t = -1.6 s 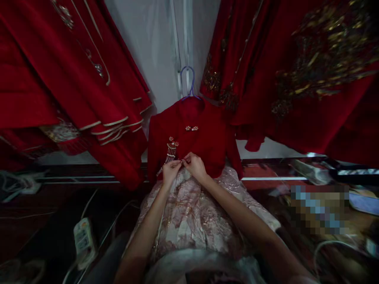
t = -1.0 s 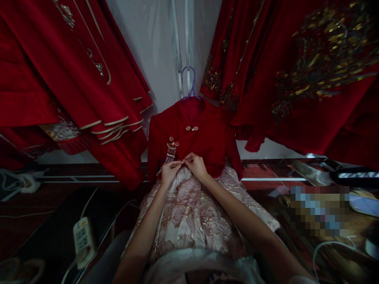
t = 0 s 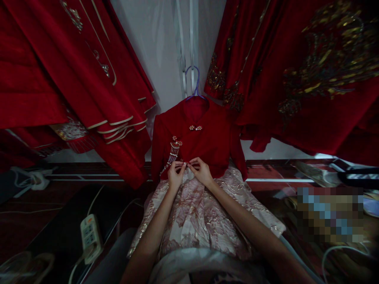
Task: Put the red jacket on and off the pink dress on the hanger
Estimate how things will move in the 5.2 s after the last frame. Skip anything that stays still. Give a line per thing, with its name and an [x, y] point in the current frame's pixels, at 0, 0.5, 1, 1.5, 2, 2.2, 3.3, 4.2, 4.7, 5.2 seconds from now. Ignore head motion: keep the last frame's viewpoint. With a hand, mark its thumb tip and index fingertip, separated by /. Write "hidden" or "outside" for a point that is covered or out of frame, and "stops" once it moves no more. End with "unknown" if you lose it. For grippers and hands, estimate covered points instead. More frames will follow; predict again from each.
red jacket with gold clasps: [196, 140] [196, 140] [197, 139] [198, 140] [200, 141] [200, 141] [202, 140] [203, 115] [200, 119] [217, 134]
pink brocade dress: [197, 206] [197, 206] [197, 206] [197, 206] [197, 206] [197, 206] [197, 206] [197, 206] [197, 206] [199, 188]
left hand: [185, 165]/[183, 164] [187, 166]/[184, 166] [178, 142]/[179, 140] [178, 142]/[179, 139] [197, 131]/[197, 125] [200, 129]/[198, 126] [200, 126]/[200, 128] [154, 117]/[153, 107] [158, 121]/[158, 124] unknown
right hand: [190, 165]/[190, 163] [190, 164]/[191, 164] [193, 162]/[191, 161] [193, 162]/[191, 161] [196, 160]/[193, 159] [196, 160]/[193, 159] [197, 156]/[195, 156] [227, 104]/[228, 104] [231, 105]/[234, 111] [235, 111]/[239, 118]

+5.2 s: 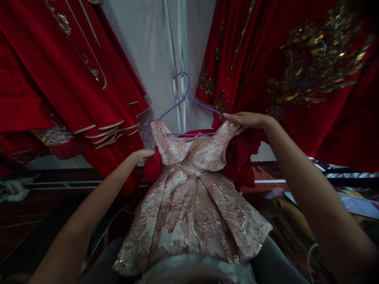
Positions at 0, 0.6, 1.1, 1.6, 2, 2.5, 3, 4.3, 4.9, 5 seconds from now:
red jacket with gold clasps: [206, 139] [237, 167] [237, 167] [237, 167] [237, 167] [237, 167] [237, 167] [232, 167] [145, 157] [148, 157]
pink brocade dress: [191, 192] [192, 193] [194, 200] [195, 198] [194, 199] [195, 199] [194, 195] stops
right hand: [224, 116]/[228, 123] [238, 119]/[235, 119] [218, 141]/[216, 144] [246, 130]/[243, 130] [247, 128]/[244, 130] [236, 118]/[233, 119] [219, 110]/[222, 116] [219, 110]/[224, 117] [221, 108]/[225, 114] [221, 108]/[224, 114]

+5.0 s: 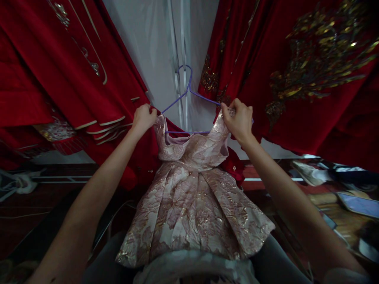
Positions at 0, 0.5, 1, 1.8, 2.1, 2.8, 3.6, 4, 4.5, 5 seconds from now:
red jacket with gold clasps: [147, 154] [172, 133] [183, 124] [193, 120] [194, 122] [190, 124] [190, 141] stops
pink brocade dress: [193, 191] [196, 187] [189, 201] stops
left hand: [155, 109]/[154, 112] [172, 103]/[173, 109] [169, 112]/[171, 113] [175, 118]/[174, 117] [170, 120]/[171, 120] [172, 120]/[171, 121] [185, 127]/[186, 127] [185, 135]/[179, 129] [185, 136]/[186, 133] [190, 136]/[190, 135]
right hand: [222, 104]/[226, 110] [213, 108]/[219, 110] [201, 116]/[206, 111] [244, 109]/[240, 104] [248, 111]/[245, 107] [206, 124]/[207, 126] [186, 128]/[190, 127] [191, 133]/[194, 127] [190, 134]/[190, 130] [191, 133]/[190, 126]

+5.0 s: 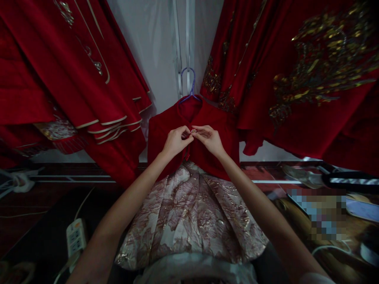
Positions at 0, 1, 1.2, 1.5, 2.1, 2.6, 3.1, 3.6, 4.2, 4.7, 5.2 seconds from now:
left hand: [192, 137]/[192, 136] [189, 136]/[195, 138] [187, 133]/[195, 133] [193, 147]/[194, 140] [177, 149]/[178, 150] [172, 146]/[171, 143] [174, 146]/[171, 143] [175, 146]/[173, 143] [173, 146]/[173, 144] [172, 164]/[173, 159] [176, 165]/[173, 165]
right hand: [194, 134]/[193, 127] [200, 150]/[197, 133] [203, 152]/[201, 139] [196, 158]/[192, 152] [181, 155]/[185, 149] [177, 146]/[177, 141] [177, 144]/[176, 141] [177, 144]/[176, 142] [178, 143]/[176, 140] [195, 162]/[192, 158] [189, 166]/[191, 162]

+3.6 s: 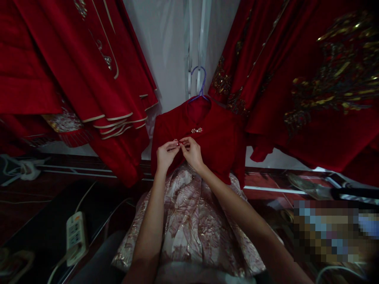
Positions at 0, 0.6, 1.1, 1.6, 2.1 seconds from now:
left hand: [180, 147]/[178, 143] [178, 147]/[178, 144] [175, 164]/[177, 159] [180, 166]/[176, 166] [187, 165]/[186, 161]
right hand: [183, 145]/[181, 142] [183, 143]/[182, 141] [199, 165]/[196, 160] [193, 168]/[195, 164] [197, 162]/[200, 161]

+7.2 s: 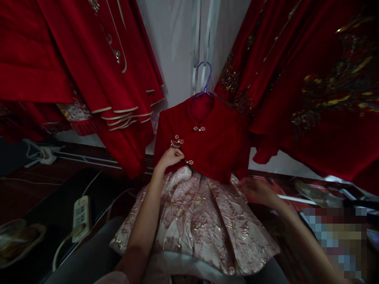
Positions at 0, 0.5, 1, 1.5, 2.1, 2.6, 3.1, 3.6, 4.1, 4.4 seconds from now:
red jacket with gold clasps: [201, 140] [200, 140] [201, 140] [201, 139] [200, 140] [201, 139] [204, 139] [204, 139] [203, 117] [204, 114]
left hand: [183, 156]/[183, 157] [186, 165]/[186, 161] [189, 163]/[187, 161] [189, 154]/[186, 151] [176, 140]/[179, 140] [186, 134]/[189, 138] [203, 132]/[202, 130] [202, 128]/[202, 126] [169, 115]/[166, 98] [159, 104]/[158, 102]
right hand: [229, 180]/[231, 184] [191, 165]/[193, 157] [191, 162]/[193, 157] [190, 160]/[193, 156] [192, 166]/[192, 162] [199, 169]/[198, 164] [220, 172]/[215, 166] [211, 148]/[211, 144] [212, 118]/[227, 113] [242, 115]/[246, 117]

